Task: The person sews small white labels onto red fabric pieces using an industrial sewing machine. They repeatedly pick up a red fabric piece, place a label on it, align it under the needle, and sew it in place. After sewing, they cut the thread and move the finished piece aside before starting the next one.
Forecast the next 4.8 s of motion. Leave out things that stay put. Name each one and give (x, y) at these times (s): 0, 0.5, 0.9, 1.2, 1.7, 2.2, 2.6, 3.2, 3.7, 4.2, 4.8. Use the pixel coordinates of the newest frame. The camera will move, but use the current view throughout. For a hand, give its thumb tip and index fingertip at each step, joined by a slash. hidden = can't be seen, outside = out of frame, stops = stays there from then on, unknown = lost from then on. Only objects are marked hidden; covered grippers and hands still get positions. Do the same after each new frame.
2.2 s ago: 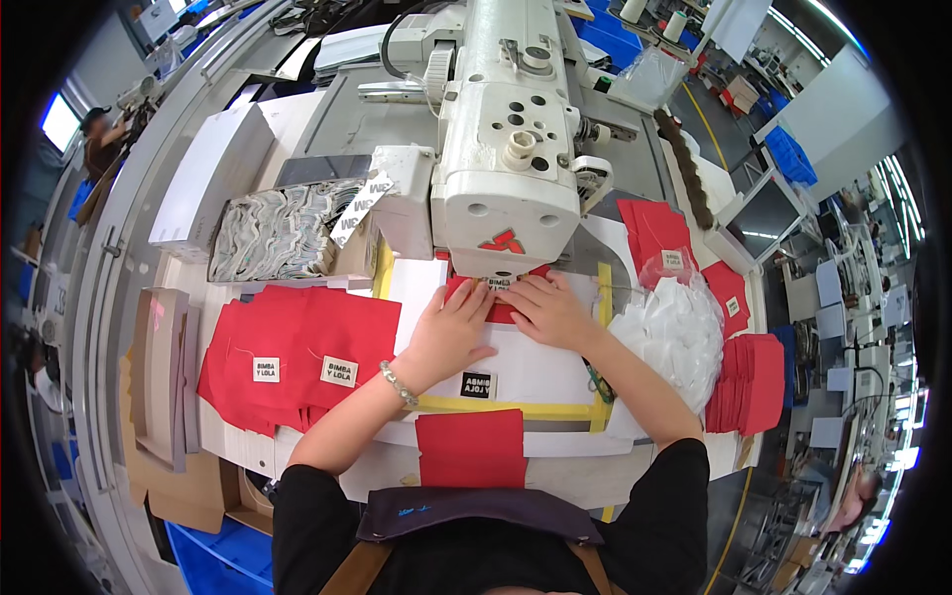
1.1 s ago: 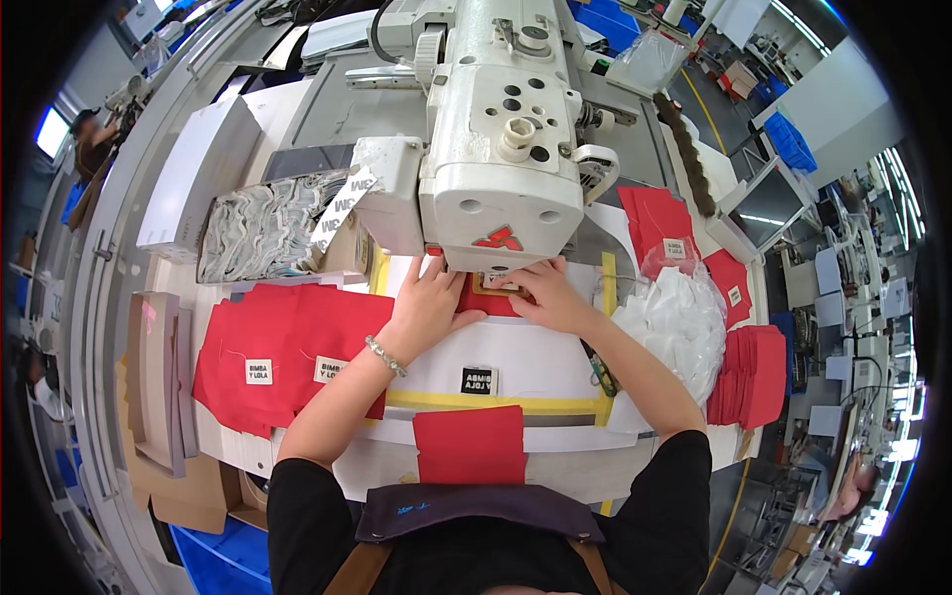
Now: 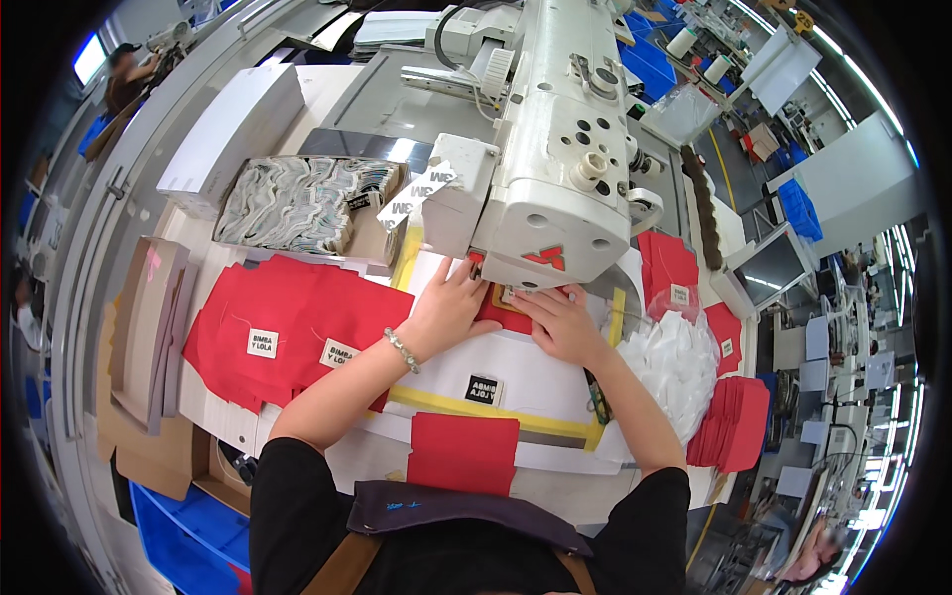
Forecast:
red fabric piece with white label: (513, 308) (508, 308) (503, 310) (503, 308) (496, 295) (505, 296) (494, 299) (496, 304) (495, 313) stops
left hand: (495, 327)/(483, 276) (493, 327)/(483, 276) (491, 328)/(479, 277) (490, 326)/(483, 273) (484, 304)/(469, 264) (482, 308)/(472, 268) (456, 305)/(454, 267) (460, 307)/(473, 295) (470, 310)/(496, 303) (464, 308)/(480, 300) (462, 312)/(477, 300)
right hand: (536, 325)/(515, 302) (535, 326)/(514, 304) (528, 327)/(510, 306) (525, 325)/(509, 303) (526, 308)/(511, 286) (553, 311)/(540, 294) (549, 312)/(540, 299) (547, 316)/(537, 303) (525, 328)/(513, 304) stops

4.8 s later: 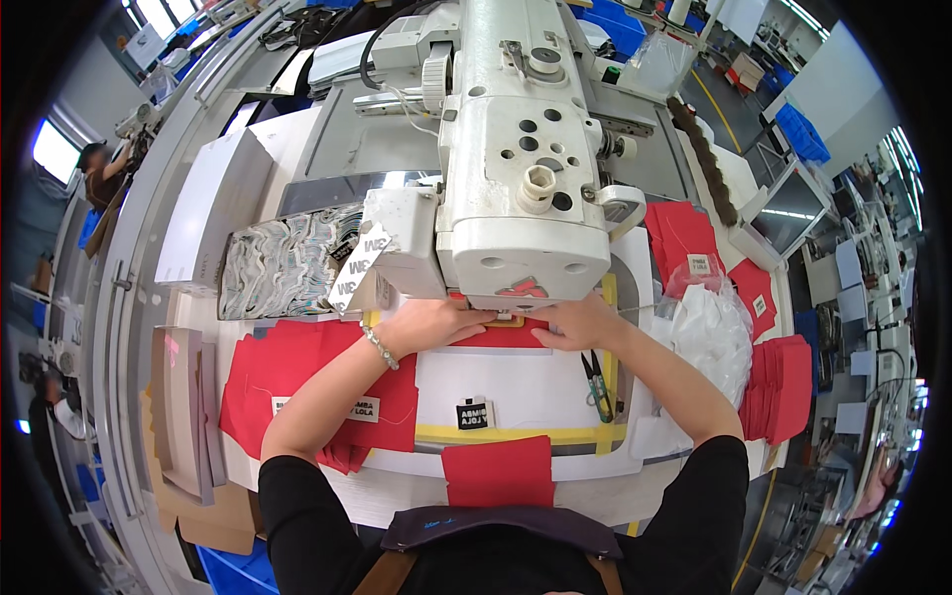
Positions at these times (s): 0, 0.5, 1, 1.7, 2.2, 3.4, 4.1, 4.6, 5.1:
red fabric piece with white label: (503, 329) (500, 331) (494, 329) (489, 307) (493, 305) (514, 305) (506, 346) (504, 348) (478, 350)
green and black thread snips: (598, 387) (598, 387) (598, 387) (598, 387) (598, 387) (598, 387) (610, 376) (611, 388) (638, 378)
left hand: (473, 333)/(486, 318) (479, 333)/(494, 317) (474, 331)/(494, 319) (453, 310)/(449, 303) (456, 323)/(461, 298) (474, 343)/(479, 337) (458, 411)/(471, 395) (449, 401)/(460, 393) (447, 403)/(457, 399)
right hand: (536, 335)/(523, 315) (532, 333)/(518, 316) (531, 331)/(512, 315) (534, 307)/(533, 297) (542, 325)/(539, 319) (568, 342)/(564, 339) (575, 394)/(587, 384) (609, 394)/(622, 383) (627, 372)/(644, 358)

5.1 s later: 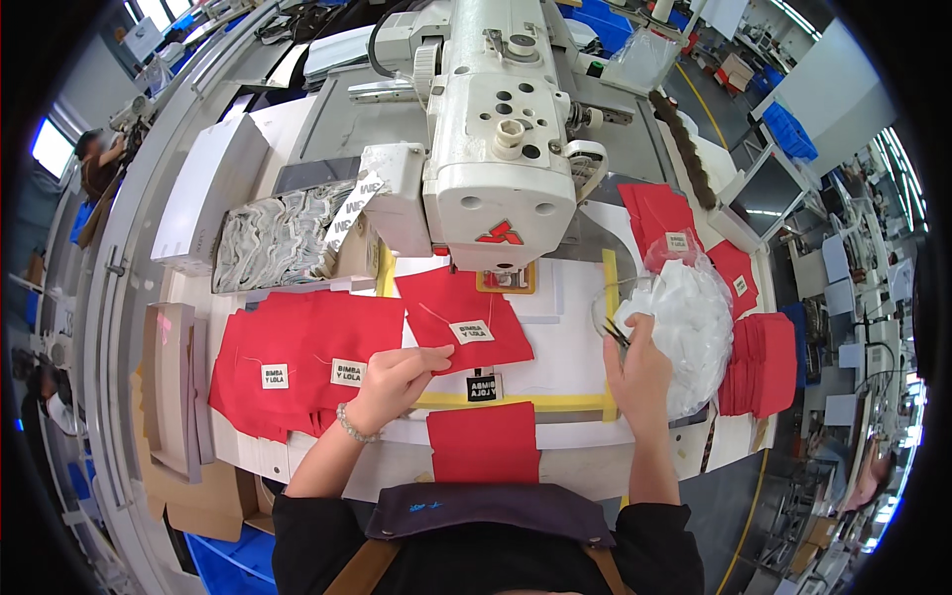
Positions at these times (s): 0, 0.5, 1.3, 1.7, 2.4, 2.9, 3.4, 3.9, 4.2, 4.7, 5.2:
red fabric piece with white label: (464, 320) (434, 337) (406, 312) (353, 324) (308, 353) stops
green and black thread snips: (619, 336) (501, 305) (514, 304) (562, 316) (564, 376) stops
white backing patch: hidden hidden hidden hidden hidden hidden (667, 349) (545, 419) (525, 429) (528, 421) (514, 444)
left hand: (433, 368)/(443, 363) (428, 411)/(440, 399) (380, 328)/(383, 313) (330, 351)/(328, 343) (329, 363)/(325, 360) (447, 388)/(442, 382) (453, 397)/(452, 392) (538, 431)/(541, 390) (514, 432)/(513, 402) (512, 426)/(519, 407) (518, 441)/(524, 404)
right hand: (609, 340)/(626, 327) (519, 313)/(515, 304) (517, 309)/(528, 301) (556, 322)/(570, 309) (562, 381)/(576, 366) (643, 355)/(641, 352) (657, 346)/(663, 346) (560, 433)/(562, 430) (548, 439)/(540, 434) (537, 428)/(538, 431) (524, 449)/(523, 443)

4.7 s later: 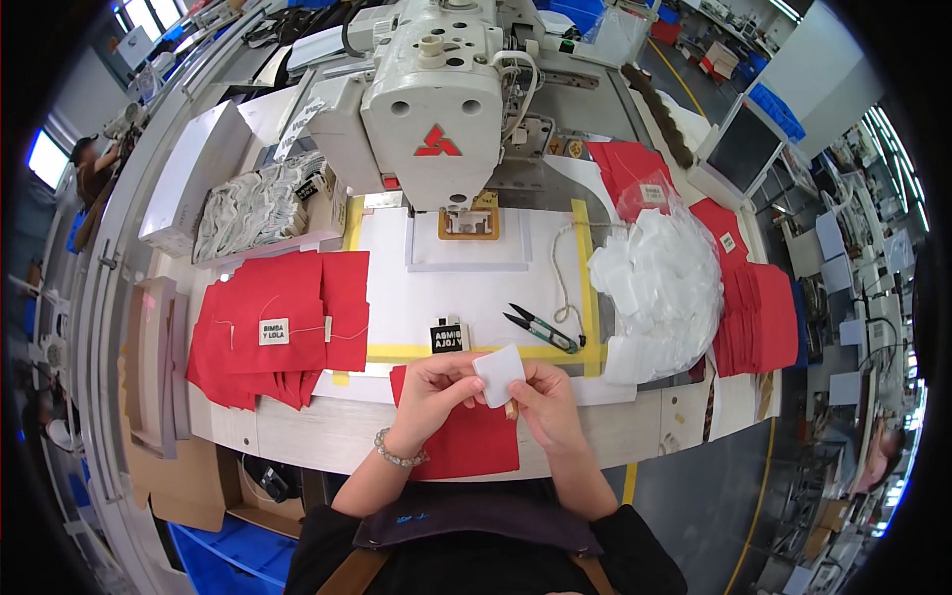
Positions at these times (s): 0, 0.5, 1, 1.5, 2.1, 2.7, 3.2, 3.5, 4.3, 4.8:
white backing patch: (498, 375) (484, 399) (474, 393) (457, 331) (477, 260) (472, 249) (472, 247) (473, 245) hidden hidden
white backing patch: hidden hidden (472, 405) (475, 425) stops
left hand: (481, 379)/(487, 359) (487, 395)/(491, 352) (468, 392)/(473, 359) (447, 342)/(451, 328) (464, 286)/(477, 254) (472, 308)/(465, 247) (480, 316)/(480, 245) (487, 321)/(492, 246) (468, 305)/(481, 268) (464, 404)/(473, 383)
right hand: (510, 382)/(512, 387) (497, 407)/(496, 401) (497, 411)/(496, 397) (510, 383)/(515, 354) (489, 287)/(488, 260) (483, 291)/(482, 255) (483, 292)/(482, 258) (487, 293)/(485, 261) (503, 424)/(494, 416) (491, 435)/(491, 423)

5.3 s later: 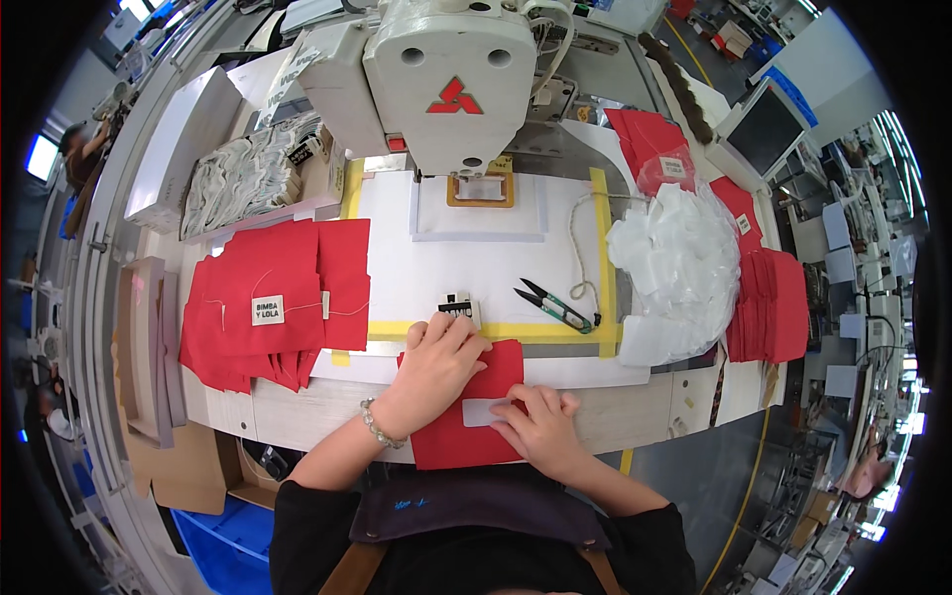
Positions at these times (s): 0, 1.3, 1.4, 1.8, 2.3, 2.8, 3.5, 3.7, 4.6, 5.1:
white backing patch: (483, 412) (679, 281) (666, 269) (666, 269) hidden hidden hidden hidden hidden hidden
plain red fabric piece: (466, 409) (473, 418) (473, 419) (476, 423) (607, 257) (575, 237) (523, 201) (493, 202) (481, 207) (481, 211)
left hand: (477, 366)/(485, 351) (469, 393)/(473, 389) (470, 393)/(472, 390) (473, 410)/(469, 402) (572, 282)/(589, 235) (501, 281)/(517, 268) (458, 252)/(474, 233) (432, 245)/(448, 224) (429, 255)/(421, 233) (426, 256)/(422, 239)
right hand: (497, 425)/(498, 417) (667, 302)/(658, 281) (651, 311)/(638, 291) (525, 440)/(494, 438) (586, 295)/(604, 223) (593, 286)/(607, 220) (554, 235)/(563, 170) (533, 238)/(518, 199) (539, 249)/(539, 230) (547, 250)/(540, 234)

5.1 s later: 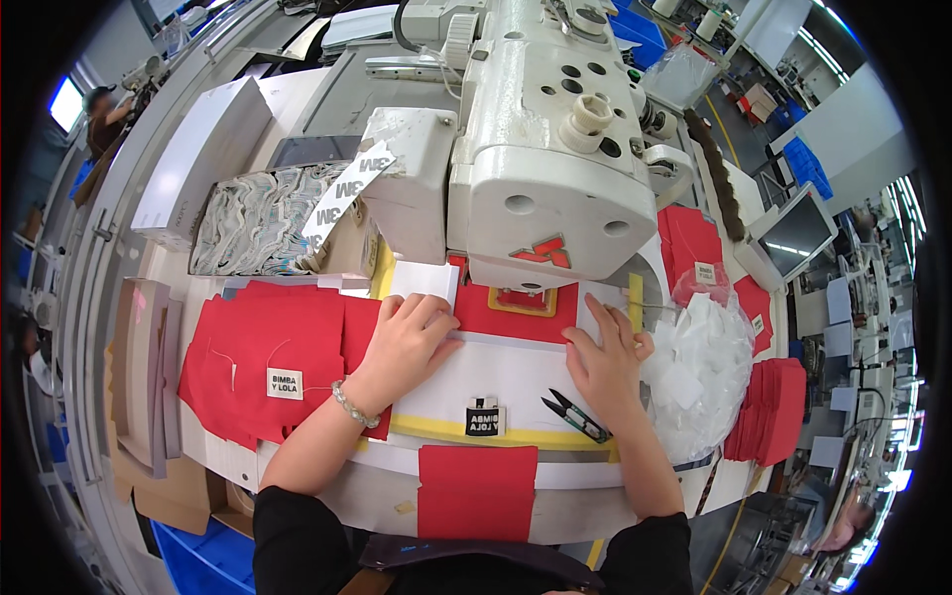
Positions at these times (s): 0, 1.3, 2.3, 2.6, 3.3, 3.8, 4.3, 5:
left hand: (453, 345)/(452, 328) (450, 345)/(458, 320) (454, 352)/(456, 333) (457, 353)/(456, 334) (457, 355)/(467, 323) (482, 437)/(501, 408) (485, 436)/(506, 419) (475, 406)/(492, 401)

